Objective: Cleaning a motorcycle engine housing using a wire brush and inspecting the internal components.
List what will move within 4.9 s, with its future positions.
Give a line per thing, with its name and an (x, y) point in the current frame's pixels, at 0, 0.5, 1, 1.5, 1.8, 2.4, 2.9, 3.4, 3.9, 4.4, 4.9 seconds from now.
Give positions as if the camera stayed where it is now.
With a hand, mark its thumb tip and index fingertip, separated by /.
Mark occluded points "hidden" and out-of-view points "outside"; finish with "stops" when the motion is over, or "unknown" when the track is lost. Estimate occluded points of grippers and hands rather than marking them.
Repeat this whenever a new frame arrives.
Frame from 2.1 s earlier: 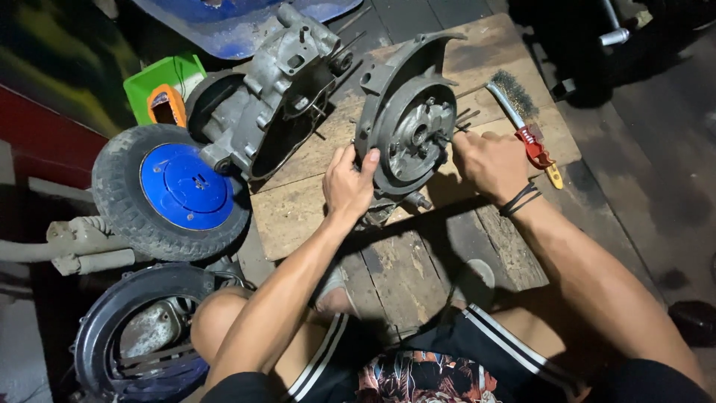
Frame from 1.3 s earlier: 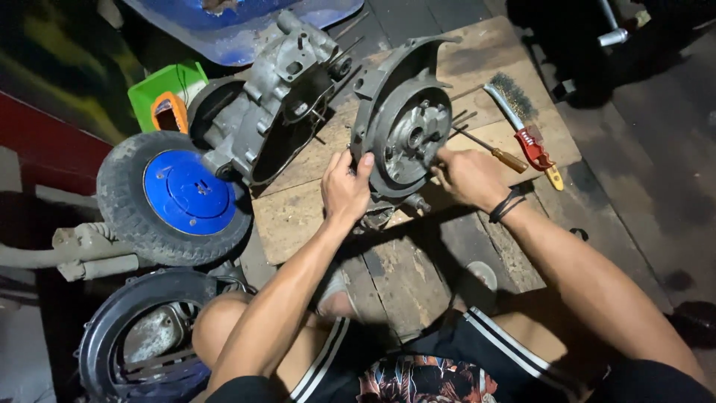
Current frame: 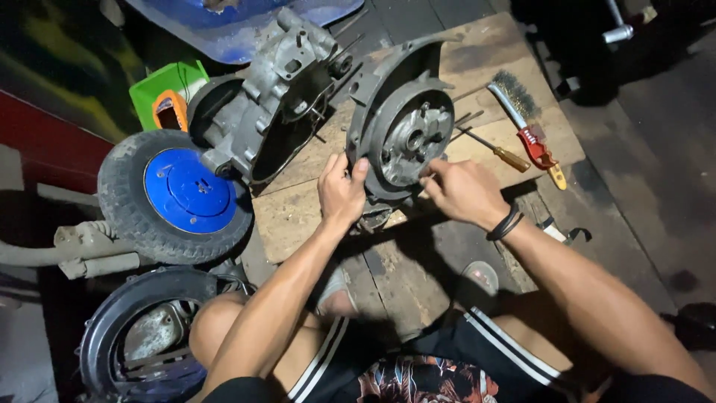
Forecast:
small metal scraper blade: (424, 178) (447, 154) (447, 157) (399, 187) (433, 186) (407, 204) (394, 213) (407, 204) (411, 208) (402, 214) (409, 215)
left hand: (367, 161)/(358, 172) (369, 164)/(359, 173) (366, 164)/(358, 171) (358, 161)/(361, 169) (355, 162)/(359, 172) (362, 161)/(368, 166) (353, 161)/(360, 173) (356, 156)/(363, 163) (356, 162)/(363, 170) (359, 164)/(365, 168) (353, 163)/(361, 167)
right hand: (431, 184)/(434, 182) (455, 165)/(464, 160) (453, 163)/(464, 156) (412, 193)/(412, 187) (440, 190)/(449, 187) (415, 203)/(431, 209) (409, 213)/(415, 213) (420, 207)/(425, 203) (424, 209)/(427, 205) (413, 214)/(418, 213) (414, 218)/(415, 213)

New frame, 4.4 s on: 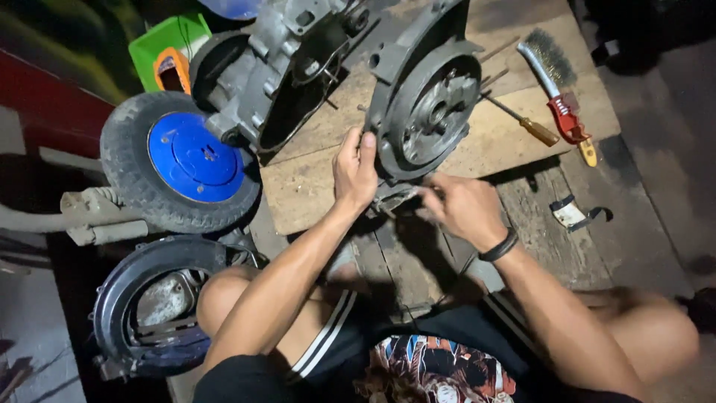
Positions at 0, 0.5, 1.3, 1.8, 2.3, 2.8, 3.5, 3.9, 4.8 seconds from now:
small metal scraper blade: (415, 191) (423, 192) (455, 176) (447, 177) (433, 195) (422, 177) (423, 178) (439, 183) (461, 152)
left hand: (371, 136)/(377, 141) (365, 135)/(373, 140) (375, 123)/(375, 134) (388, 111)/(378, 123) (383, 106)/(375, 118) (385, 107)/(379, 120) (381, 105)/(377, 120) (381, 108)/(375, 123) (385, 116)/(375, 124)
right hand: (427, 192)/(432, 190) (428, 196)/(429, 191) (463, 185)/(467, 176) (450, 192)/(455, 185) (437, 207)/(445, 212) (432, 189)/(429, 182) (429, 189)/(432, 186) (440, 185)/(448, 186) (481, 154)/(483, 154)

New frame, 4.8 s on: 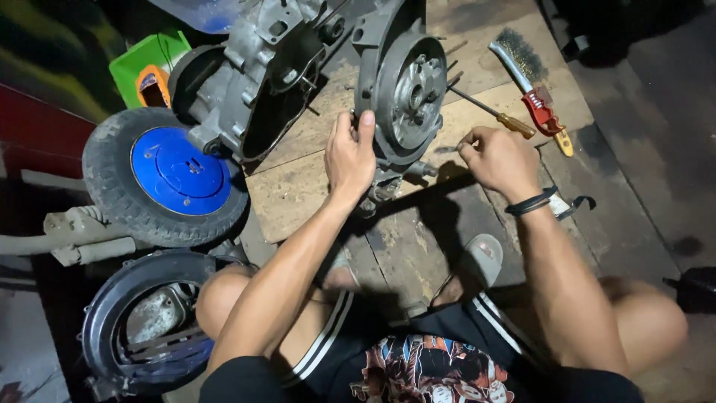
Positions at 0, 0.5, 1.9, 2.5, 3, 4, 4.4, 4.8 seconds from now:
small metal scraper blade: (449, 149) (446, 160) (451, 153) (419, 191) (416, 195) (406, 197) (392, 216) (396, 211)
left hand: (371, 116)/(363, 126) (361, 128)/(360, 132) (350, 125)/(353, 136) (351, 118)/(353, 135) (351, 120)/(352, 137) (360, 110)/(357, 128) (365, 106)/(362, 121) (367, 105)/(364, 124)
right hand: (467, 150)/(470, 150) (460, 156)/(463, 157) (465, 160)/(467, 159) (427, 201)/(426, 196) (424, 209)/(423, 203) (412, 205)/(412, 201) (403, 223)/(400, 220) (409, 221)/(406, 217)

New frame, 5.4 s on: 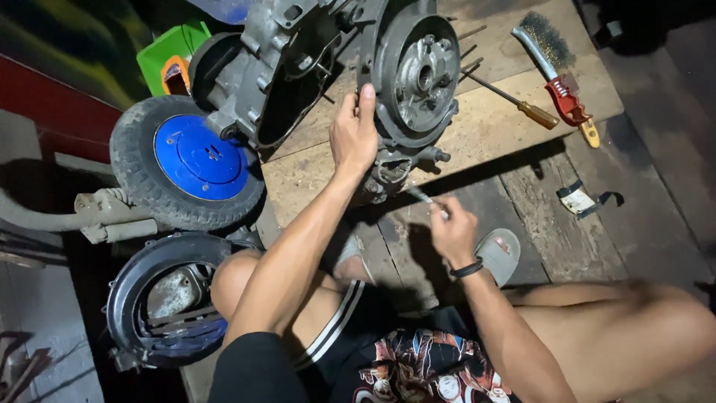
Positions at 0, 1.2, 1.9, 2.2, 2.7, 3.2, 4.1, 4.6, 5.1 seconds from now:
small metal scraper blade: (424, 198) (424, 190) (408, 187) (421, 177) (419, 176) (426, 174) (425, 175) (430, 182) (397, 179)
left hand: (371, 90)/(370, 113) (363, 89)/(372, 111) (372, 112)/(375, 122) (378, 116)/(378, 116) (385, 118)/(381, 115) (380, 111)/(378, 118) (375, 107)/(373, 120) stops
right hand: (435, 208)/(434, 203) (437, 198)/(431, 192) (417, 191)/(411, 185) (433, 182)/(431, 181) (426, 183)/(435, 184) (431, 182)/(434, 179) (436, 187)/(442, 185) (442, 187)/(446, 186) (407, 190)/(406, 186)

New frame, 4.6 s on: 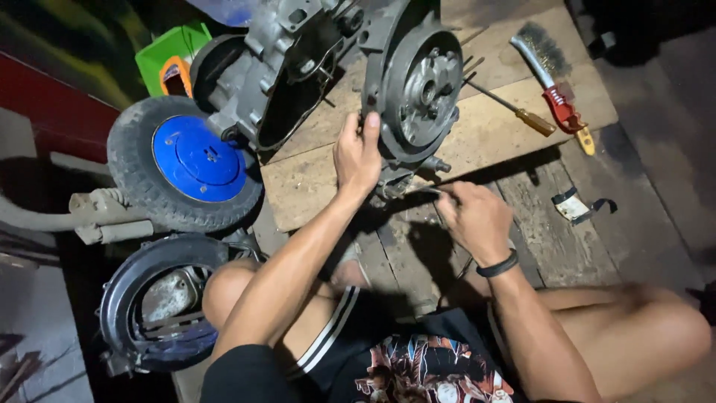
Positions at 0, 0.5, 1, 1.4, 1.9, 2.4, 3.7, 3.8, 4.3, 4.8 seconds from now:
grey crankcase half with round flywheel recess: (413, 92) (410, 96) (413, 96) (411, 92) (411, 94) (412, 93) (420, 96) (422, 96) (423, 95) (429, 94)
small metal scraper blade: (432, 191) (399, 189) (400, 185) (410, 193) (409, 188) (408, 185) (435, 180) (409, 179) (407, 183) (417, 175)
left hand: (378, 118)/(374, 127) (374, 116)/(374, 127) (375, 114)/(372, 125) (368, 118)/(370, 125) (368, 121)/(370, 132) (371, 120)/(372, 129) (367, 124)/(381, 129) (366, 125)/(382, 131) (370, 131)/(380, 132) (369, 131)/(385, 129)
right hand: (444, 197)/(448, 196) (409, 200)/(408, 196) (412, 193)/(410, 191) (414, 198)/(419, 199) (411, 199)/(423, 201) (408, 192)/(416, 194) (442, 188)/(444, 182) (421, 188)/(419, 184) (416, 190)/(419, 187) (437, 186)/(431, 184)

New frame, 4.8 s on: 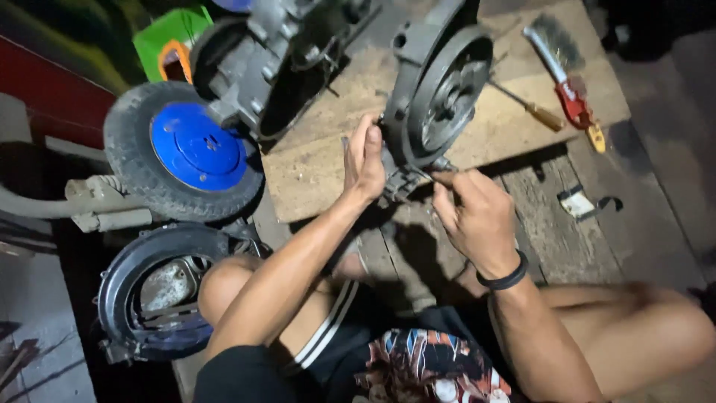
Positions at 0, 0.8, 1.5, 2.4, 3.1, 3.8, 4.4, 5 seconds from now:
grey crankcase half with round flywheel recess: (436, 91) (440, 92) (450, 89) (445, 84) (451, 79) (446, 81) stops
small metal scraper blade: (423, 174) (432, 177) (438, 182) (432, 162) (428, 160) (432, 161) (431, 140) (425, 157)
left hand: (374, 128)/(389, 126) (393, 129)/(401, 120) (410, 116)/(414, 111) (404, 108)/(409, 107) (425, 106)/(411, 105) (400, 99)/(409, 105) (388, 103)/(403, 103) (393, 105)/(407, 104)
right hand: (443, 185)/(436, 183) (442, 189)/(442, 187) (442, 192)/(458, 199) (452, 174)/(461, 184) (453, 176)/(462, 187) (458, 176)/(462, 182) (456, 160)/(455, 162) (445, 177)/(448, 175)

